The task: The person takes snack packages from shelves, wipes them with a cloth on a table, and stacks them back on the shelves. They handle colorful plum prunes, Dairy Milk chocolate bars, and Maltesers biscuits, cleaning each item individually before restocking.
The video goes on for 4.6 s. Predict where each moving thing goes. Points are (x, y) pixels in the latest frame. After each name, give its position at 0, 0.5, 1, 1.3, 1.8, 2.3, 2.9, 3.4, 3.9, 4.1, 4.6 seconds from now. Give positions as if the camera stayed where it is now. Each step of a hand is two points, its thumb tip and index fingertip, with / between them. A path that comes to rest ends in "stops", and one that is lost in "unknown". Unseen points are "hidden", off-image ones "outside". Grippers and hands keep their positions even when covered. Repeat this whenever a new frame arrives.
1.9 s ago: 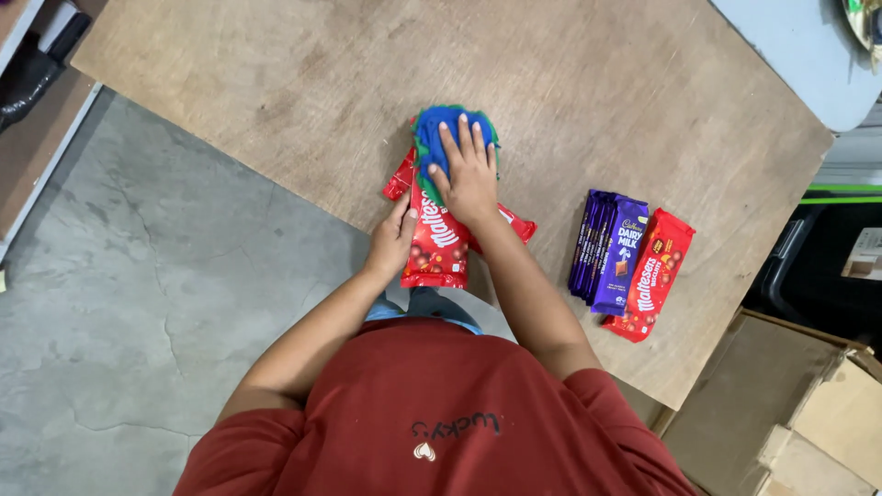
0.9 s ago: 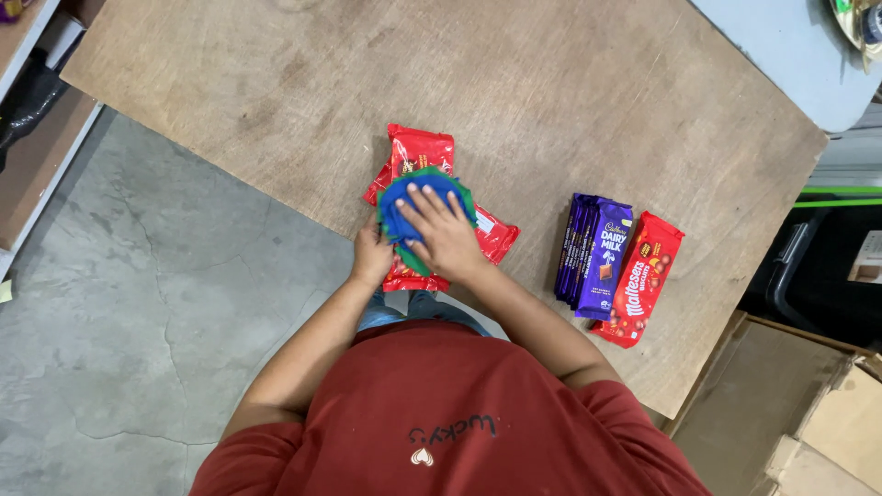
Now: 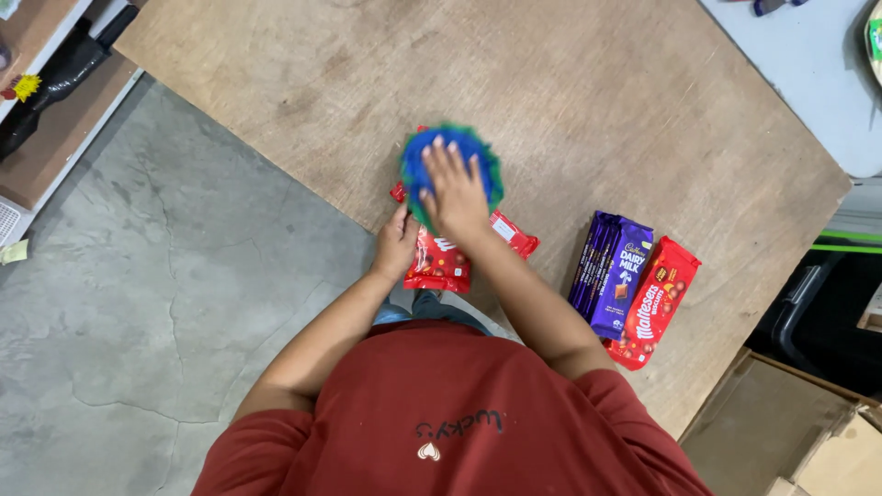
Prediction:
blue round cloth with green edge: (451, 171) (453, 190) (471, 228) (505, 231) (533, 235) (482, 194) (488, 181) (492, 175) (489, 176) (493, 189) (519, 230)
red Maltesers biscuit pack: (440, 220) (441, 218) (463, 204) (485, 211) (484, 220) (476, 224) (469, 231) (470, 233) (471, 234) (475, 229) (503, 198)
left hand: (416, 215)/(417, 198) (415, 218)/(414, 202) (443, 229)/(448, 205) (472, 246)/(485, 219) (462, 244)/(451, 208) (451, 247)/(443, 214) (451, 249)/(446, 252) (452, 249)/(448, 255) (452, 244)/(451, 246) (453, 239)/(452, 243) (495, 257)/(506, 231)
right hand: (429, 188)/(436, 146) (428, 209)/(432, 168) (468, 224)/(478, 203) (489, 228)/(508, 204) (526, 222)/(533, 213) (462, 216)/(472, 175) (462, 208)/(465, 170) (472, 191)/(479, 154) (465, 202)/(468, 165) (477, 203)/(492, 168) (511, 236)/(529, 206)

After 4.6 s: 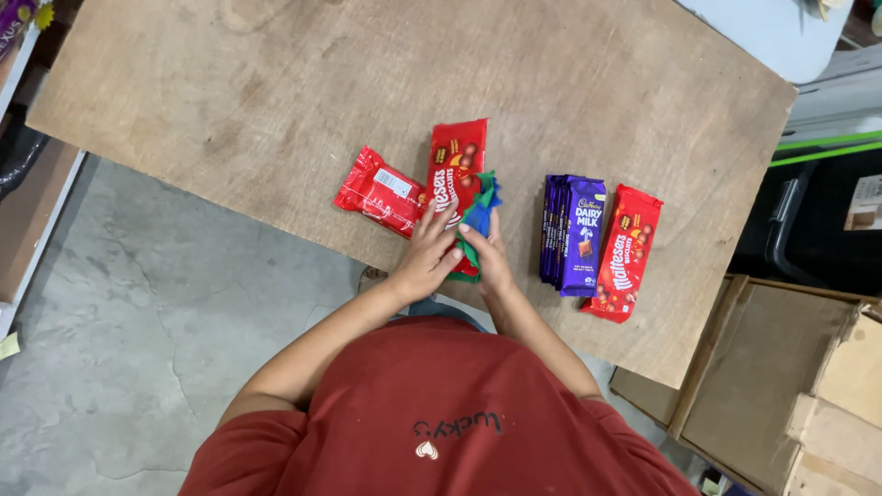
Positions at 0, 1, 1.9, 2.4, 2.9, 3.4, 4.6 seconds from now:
blue round cloth with green edge: (478, 218) (454, 119) (499, 134) (499, 134) (499, 134) (499, 134) hidden
red Maltesers biscuit pack: (453, 190) (439, 198) (325, 176) (357, 194) (366, 191) (396, 190) outside
red Maltesers biscuit pack: (393, 197) (393, 197) (415, 211) (418, 177) (395, 200) (420, 221) outside
left hand: (459, 250)/(463, 222) (432, 246)/(421, 198) (348, 216)/(330, 192) (365, 234)/(350, 208) (380, 227)/(378, 208) (417, 244)/(403, 203) outside
right hand: (467, 226)/(482, 193) (439, 154)/(454, 105) (420, 254)/(424, 190) (458, 169)/(430, 169) (425, 190)/(420, 179) (448, 208)/(453, 187) outside

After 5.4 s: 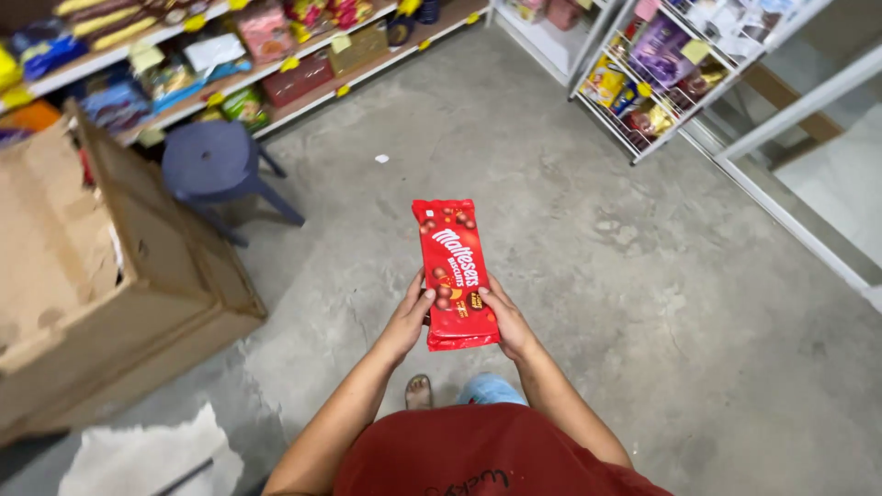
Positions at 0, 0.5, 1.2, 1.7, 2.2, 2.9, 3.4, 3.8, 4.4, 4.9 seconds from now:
red Maltesers biscuit pack: (455, 280) (511, 198) (552, 6) outside outside outside outside hidden hidden hidden
red Maltesers biscuit pack: (456, 273) (510, 205) (546, 37) outside outside outside outside outside outside outside
left hand: (432, 293)/(428, 269) (492, 197)/(490, 183) (538, 1)/outside outside outside outside outside outside outside outside
right hand: (483, 292)/(474, 270) (536, 202)/(529, 193) (576, 3)/(567, 5) outside outside outside outside outside outside outside

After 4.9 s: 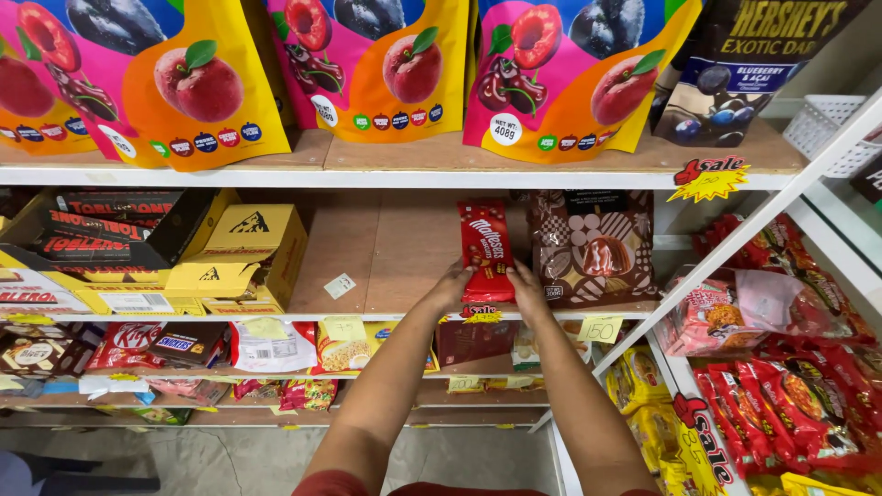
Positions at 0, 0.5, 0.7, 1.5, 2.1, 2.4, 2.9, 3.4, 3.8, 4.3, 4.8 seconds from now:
red Maltesers biscuit pack: (485, 252) (483, 275) (481, 268) (490, 237) (490, 211) (543, 89) (543, 89) (543, 89) hidden hidden hidden
left hand: (473, 268)/(477, 256) (474, 293)/(479, 282) (471, 284)/(477, 274) (476, 246)/(476, 238) (475, 213)/(478, 208) (487, 162)/(474, 156) (462, 185)/(448, 172) (317, 391)/(298, 389) outside outside outside
right hand: (509, 267)/(507, 255) (508, 293)/(505, 283) (506, 284)/(503, 273) (509, 249)/(509, 239) (508, 214)/(507, 205) (526, 157)/(530, 150) (498, 152)/(501, 124) (364, 332)/(344, 326) outside outside outside

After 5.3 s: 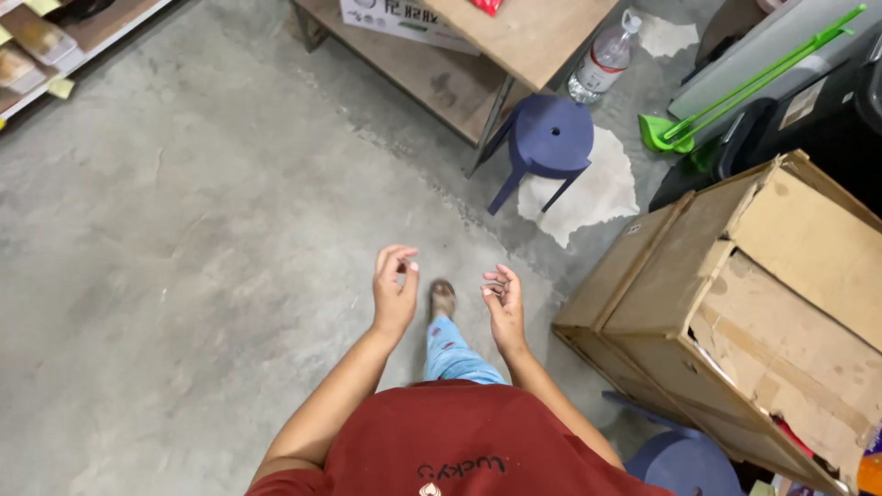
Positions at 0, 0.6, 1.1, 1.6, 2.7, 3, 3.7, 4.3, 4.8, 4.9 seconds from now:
red Maltesers biscuit pack: (485, 6) (485, 6) (485, 6) (485, 6) (485, 6) (485, 6) (485, 6) outside (537, 32) (538, 40)
left hand: (409, 261)/(411, 249) (375, 26)/(370, 11) outside outside outside outside outside outside (514, 1)/outside (513, 3)/outside
right hand: (484, 289)/(496, 263) (478, 41)/(486, 18) outside outside outside outside outside outside outside outside

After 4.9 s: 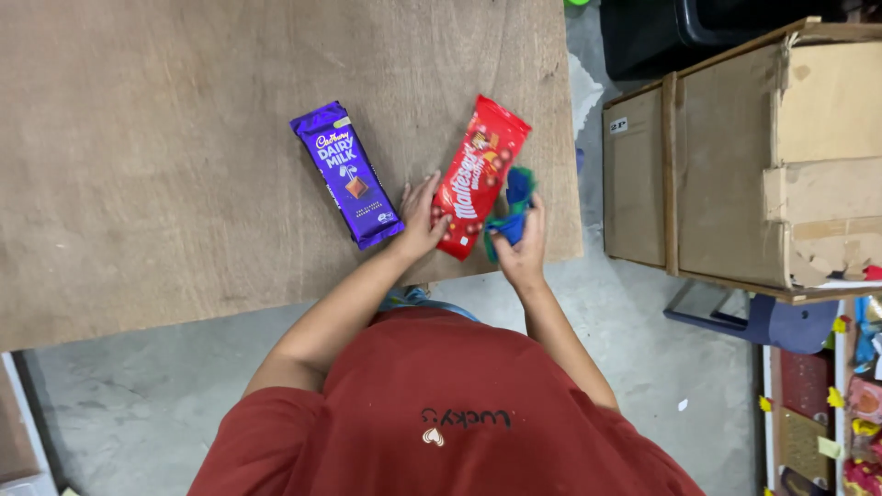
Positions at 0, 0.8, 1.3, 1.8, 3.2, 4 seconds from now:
blue round cloth with green edge: (510, 211) (474, 183) (482, 152) (504, 145) (521, 223) (493, 142)
red Maltesers biscuit pack: (478, 176) (470, 197) (465, 204) (470, 198) (470, 185) (467, 197)
left hand: (447, 216)/(435, 173) (434, 219)/(435, 193) (433, 219)/(434, 192) (436, 218)/(436, 196) (471, 241)/(482, 203) (444, 240)/(438, 195)
right hand: (495, 230)/(514, 205) (445, 207)/(454, 170) (447, 174)/(451, 136) (471, 167)/(479, 130) (546, 214)/(530, 200) (460, 148)/(485, 114)

